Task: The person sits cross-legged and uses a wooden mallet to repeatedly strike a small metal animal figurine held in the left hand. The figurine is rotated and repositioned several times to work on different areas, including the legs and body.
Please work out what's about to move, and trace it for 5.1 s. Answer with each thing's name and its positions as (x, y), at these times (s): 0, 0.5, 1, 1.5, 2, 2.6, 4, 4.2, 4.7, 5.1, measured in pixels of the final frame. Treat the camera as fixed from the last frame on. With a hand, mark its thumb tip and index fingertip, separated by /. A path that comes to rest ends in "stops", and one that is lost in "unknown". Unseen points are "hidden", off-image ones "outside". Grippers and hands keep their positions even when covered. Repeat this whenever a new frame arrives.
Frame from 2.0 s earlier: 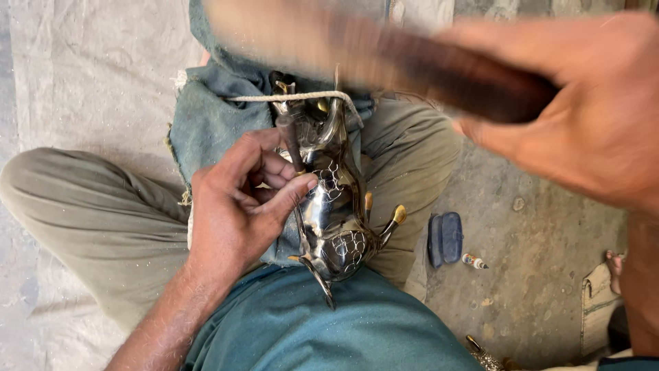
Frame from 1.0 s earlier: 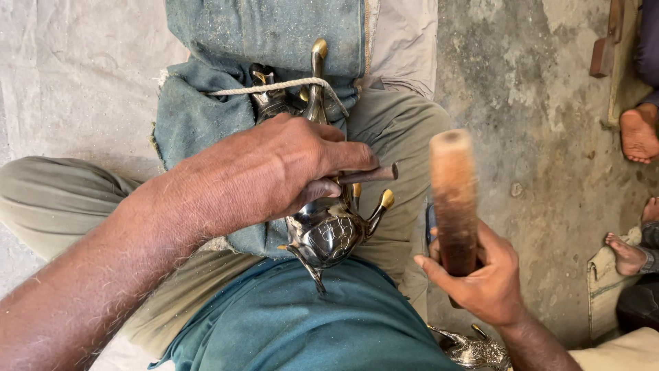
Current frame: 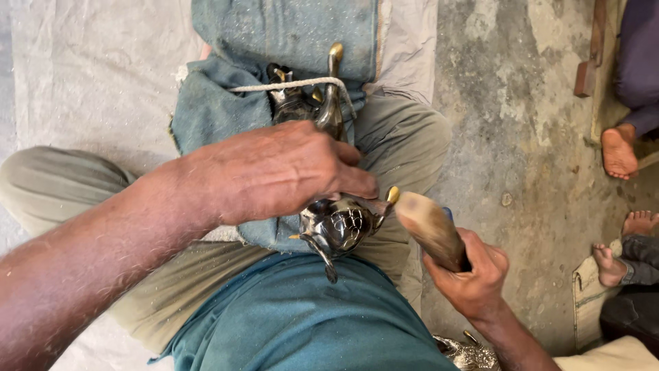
wooden mallet stick: (432, 233) (409, 231) (393, 217) (383, 225) (482, 158) (424, 34) (397, 54) (414, 63) (458, 145) (445, 212)
small metal chisel: (369, 205) (356, 214) (154, 160) (250, 137) (279, 135) (276, 129) (299, 135) (305, 132) (358, 155) (367, 179)
left hand: (347, 178)/(382, 190) (312, 181)/(366, 195) (184, 171)/(164, 159) (267, 167)/(260, 136) (295, 165)/(280, 141) (295, 161)/(276, 124) (314, 171)/(299, 129) (315, 172)/(304, 131) (343, 178)/(363, 140) (342, 181)/(375, 171)
right hand: (430, 250)/(449, 241) (410, 243)/(428, 233) (371, 236)/(377, 225) (361, 242)/(366, 233) (420, 205)/(429, 172) (414, 70)/(414, 38) (422, 137)/(417, 83) (426, 138)/(422, 93) (419, 217)/(424, 196) (401, 247)/(411, 241)

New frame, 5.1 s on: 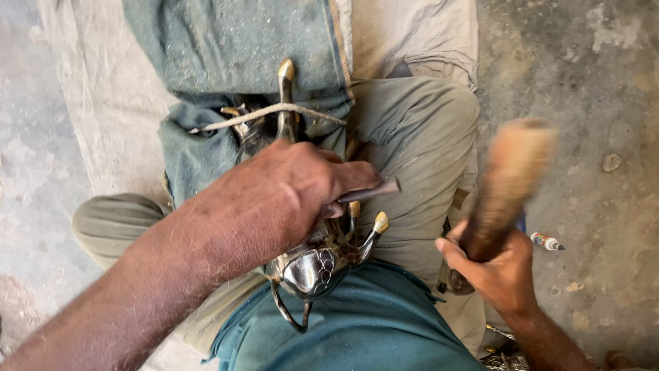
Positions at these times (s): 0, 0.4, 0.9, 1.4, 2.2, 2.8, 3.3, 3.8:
wooden mallet stick: (499, 201) (447, 242) (564, 162) (405, 106) (356, 77) (550, 65) (524, 101) (458, 220)
small metal chisel: (368, 193) (373, 217) (306, 147) (313, 146) (289, 169) (285, 172) (338, 176) (373, 208)
left hand: (336, 200)/(378, 180) (346, 202)/(392, 209) (314, 189)/(309, 138) (316, 190)/(310, 141) (308, 200)/(283, 156) (309, 199)/(283, 164) (327, 209)/(336, 165) (325, 210)/(378, 193)
right hand: (444, 245)/(456, 237) (433, 253)/(450, 247) (476, 232)/(508, 195) (466, 160)/(459, 99) (451, 125)/(426, 54) (436, 142)/(453, 62) (467, 198)/(472, 162) (443, 251)/(458, 238)

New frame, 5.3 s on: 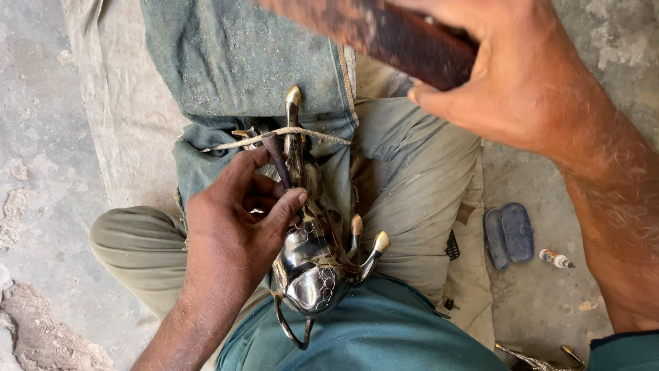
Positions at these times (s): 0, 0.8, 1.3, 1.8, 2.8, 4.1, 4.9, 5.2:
wooden mallet stick: (376, 31) (229, 77) (221, 45) (339, 44) (460, 226) (569, 212) (509, 140) (441, 149)
small metal chisel: (279, 163) (265, 180) (267, 181) (276, 185) (366, 189) (376, 192) (332, 180) (345, 195)
left hand: (300, 196)/(280, 154) (296, 202)/(275, 198) (301, 203)/(276, 201) (307, 206)/(279, 204) (346, 212)/(384, 169) (355, 209)/(388, 178) (322, 215)/(331, 172) (325, 223)/(349, 180)
right hand: (415, 85)/(396, 23) (375, 98)/(345, 71) (347, 96)/(317, 58) (392, 108)/(377, 72) (422, 273)/(434, 248) (457, 253)/(469, 234) (482, 215)/(504, 178) (489, 204)/(496, 149)

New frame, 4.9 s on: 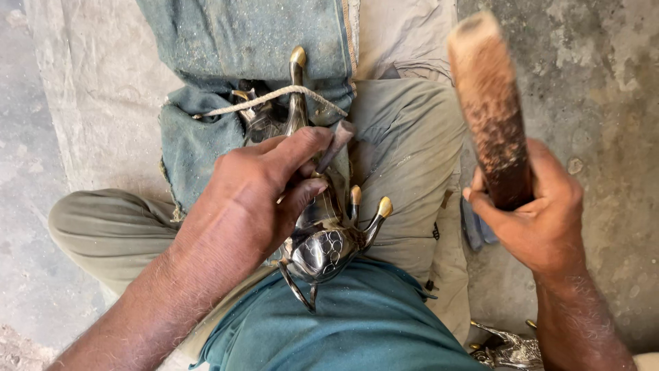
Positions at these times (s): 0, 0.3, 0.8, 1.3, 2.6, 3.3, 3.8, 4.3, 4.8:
wooden mallet stick: (492, 118) (431, 126) (371, 94) (373, 107) (518, 223) (579, 127) (503, 95) (350, 73) (469, 51)
small metal chisel: (333, 149) (346, 163) (303, 162) (290, 174) (370, 214) (341, 165) (322, 163) (281, 172) (275, 178)
left hand: (322, 185)/(332, 140) (325, 193)/(351, 148) (315, 198)/(298, 152) (312, 198)/(286, 168) (329, 212)/(371, 200) (322, 192)/(348, 148) (315, 197)/(318, 149) (307, 200)/(276, 168) (305, 200)/(270, 178)
right hand: (467, 191)/(487, 154) (475, 178)/(484, 123) (464, 129)/(443, 64) (510, 130)/(476, 77) (454, 216)/(469, 207) (470, 206)/(508, 153) (478, 163)/(488, 110) (463, 128)/(422, 53) (419, 136)/(426, 65)

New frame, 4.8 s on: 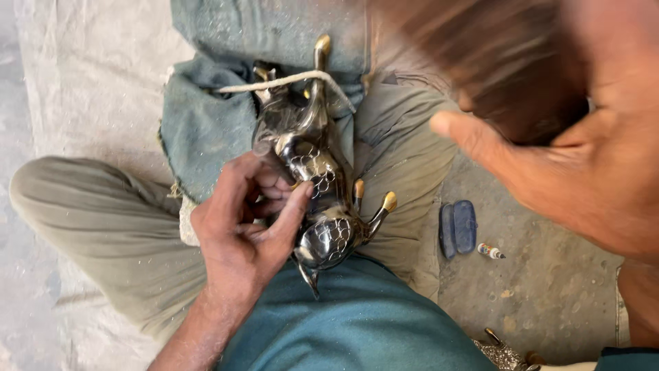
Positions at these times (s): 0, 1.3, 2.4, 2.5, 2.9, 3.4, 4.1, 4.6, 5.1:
wooden mallet stick: (494, 62) (423, 224) (456, 133) (513, 113) (363, 94) (241, 89) (363, 117) (487, 98) (432, 151)
small metal chisel: (276, 165) (368, 208) (330, 169) (329, 165) (298, 164) (266, 185) (299, 171) (335, 162) (330, 161)
left hand: (303, 190)/(272, 164) (324, 205)/(367, 193) (319, 196)/(331, 152) (318, 196)/(325, 151) (309, 197)/(289, 153) (302, 201)/(268, 187) (312, 202)/(291, 160) (322, 202)/(322, 160) (322, 204)/(324, 160)
right hand: (435, 136)/(452, 70) (423, 255)/(439, 236) (471, 193)/(489, 137) (473, 183)/(487, 133) (460, 140)/(440, 82) (416, 126)/(365, 64) (444, 134)/(403, 68) (462, 166)/(471, 122) (455, 216)/(462, 166)

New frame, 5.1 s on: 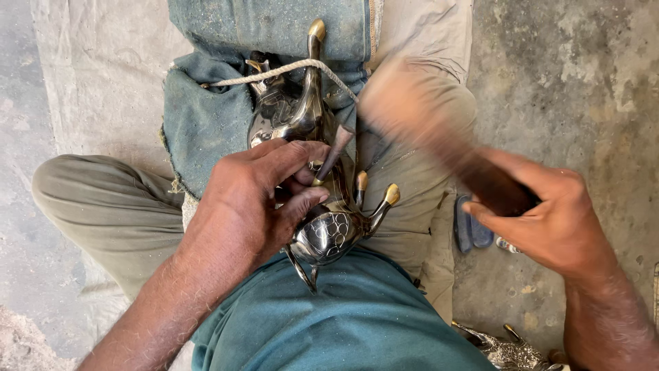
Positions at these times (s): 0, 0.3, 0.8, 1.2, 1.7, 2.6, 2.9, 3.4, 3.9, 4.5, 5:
wooden mallet stick: (445, 142) (456, 166) (465, 209) (542, 161) (423, 144) (350, 21) (307, 115) (347, 58) (399, 210) (417, 203) (377, 193)
small metal chisel: (333, 155) (351, 174) (362, 199) (322, 155) (317, 160) (281, 166) (279, 182) (193, 184) (135, 209) (151, 205) (153, 201)
left hand: (325, 199)/(326, 154) (334, 209)/(349, 169) (337, 216)/(365, 184) (321, 191)/(329, 143) (316, 191)/(317, 140) (307, 198)/(283, 168) (305, 198)/(277, 184) (237, 187)/(213, 184) (160, 208)/(139, 203) (187, 206)/(165, 202) (190, 199)/(168, 199)
right hand: (469, 211)/(477, 158) (462, 227)/(478, 189) (460, 240)/(489, 217) (469, 225)/(489, 213) (481, 174)/(491, 132) (397, 96)/(347, 27) (408, 97)/(351, 59) (425, 128)/(422, 75) (382, 251)/(411, 217) (420, 156)/(443, 129) unknown

